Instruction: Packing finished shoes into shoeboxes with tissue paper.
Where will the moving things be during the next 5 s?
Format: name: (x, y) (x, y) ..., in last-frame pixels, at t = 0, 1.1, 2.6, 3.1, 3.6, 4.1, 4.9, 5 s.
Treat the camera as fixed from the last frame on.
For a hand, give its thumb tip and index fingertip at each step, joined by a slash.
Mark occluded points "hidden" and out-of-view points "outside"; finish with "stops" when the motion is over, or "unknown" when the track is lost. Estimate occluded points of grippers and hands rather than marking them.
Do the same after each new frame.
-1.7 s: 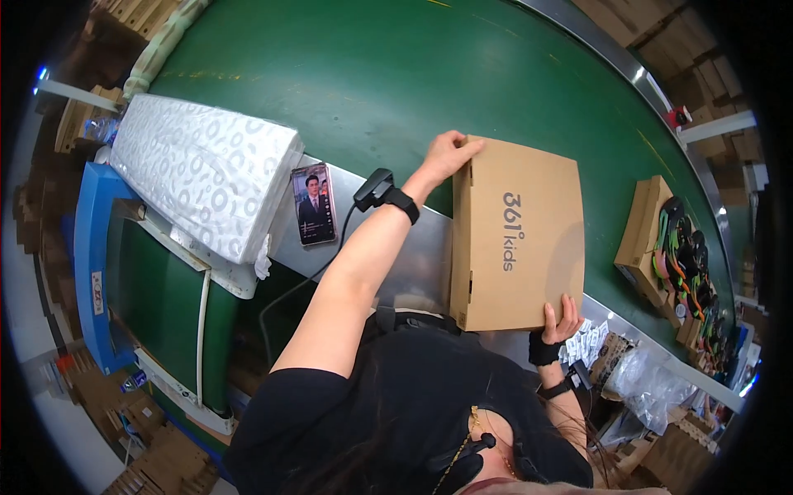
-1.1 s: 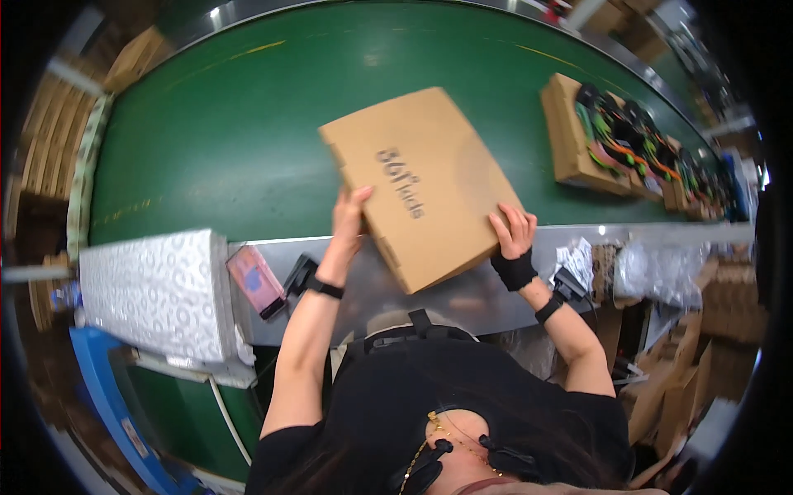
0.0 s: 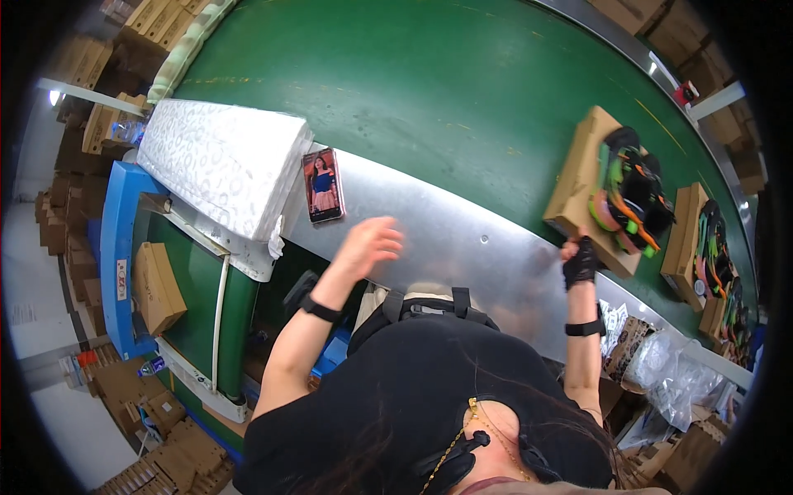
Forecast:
brown 361° kids shoebox: (589, 192) (527, 165) (536, 99) (514, 117) (512, 108) (522, 119) (556, 132) (556, 132)
black, green and orange sneaker: (617, 192) (526, 120) (600, 207) stops
black, green and orange sneaker: (647, 192) (570, 141) (627, 206) stops
white patterned tissue paper sheet: (223, 161) (223, 161) (223, 161) (223, 161) (223, 161) (226, 159) (324, 85) (437, 59)
left hand: (384, 220)/(392, 224) (542, 86)/(537, 79) (556, 149)/(558, 135) (419, 132)/(413, 120) (368, 131)/(368, 128) (263, 187)/(248, 174) (251, 27)/(255, 15) outside
right hand: (586, 223)/(580, 239) (591, 113)/(595, 115) (587, 210)/(608, 179) (630, 186)/(625, 177) (510, 164)/(512, 145) (504, 181)/(492, 174) (461, 178)/(460, 132) (466, 129)/(472, 88)

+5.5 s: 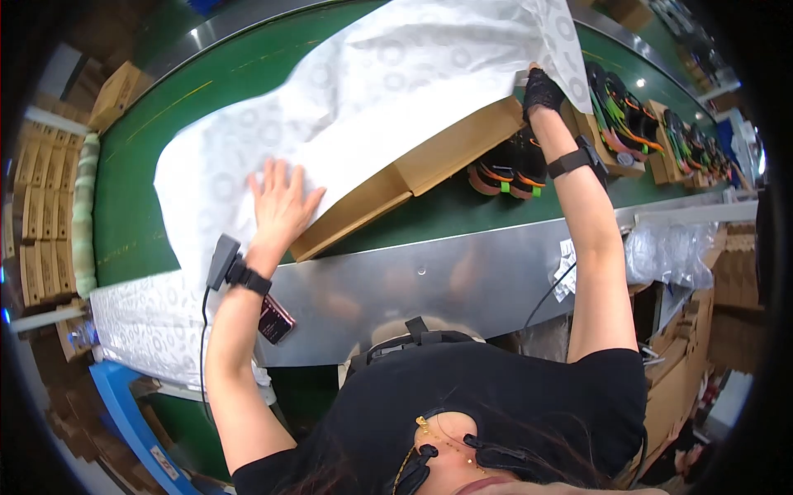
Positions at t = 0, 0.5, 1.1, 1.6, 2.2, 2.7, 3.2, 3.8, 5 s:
brown 361° kids shoebox: (403, 173) (403, 173) (403, 173) (403, 173) (323, 134) (318, 122) (318, 122) (318, 122) (365, 163)
black, green and orange sneaker: (493, 167) (493, 167) (495, 189) (382, 134) (332, 195) hidden hidden hidden hidden
black, green and orange sneaker: (528, 167) (528, 167) (528, 167) (528, 167) (528, 167) (508, 147) (496, 264) (266, 151) hidden
white patterned tissue paper sheet: (372, 105) (402, 110) (362, 122) (344, 135) (328, 101) (333, 105) (307, 107) (307, 107) hidden
left hand: (315, 188)/(294, 162) (250, 207)/(262, 209) (277, 221)/(280, 218) (267, 244)/(270, 240) (316, 146)/(306, 143) (335, 152)/(314, 145) (466, 276)/(459, 208) (234, 146)/(265, 133) (308, 181)/(334, 170)
right hand: (527, 62)/(526, 73) (512, 163)/(509, 158) (518, 164)/(527, 178) (447, 116)/(457, 146) (365, 177)/(378, 187) (528, 157)/(528, 139) (510, 204)/(492, 185) (394, 144)/(393, 142) (479, 187)/(436, 168)

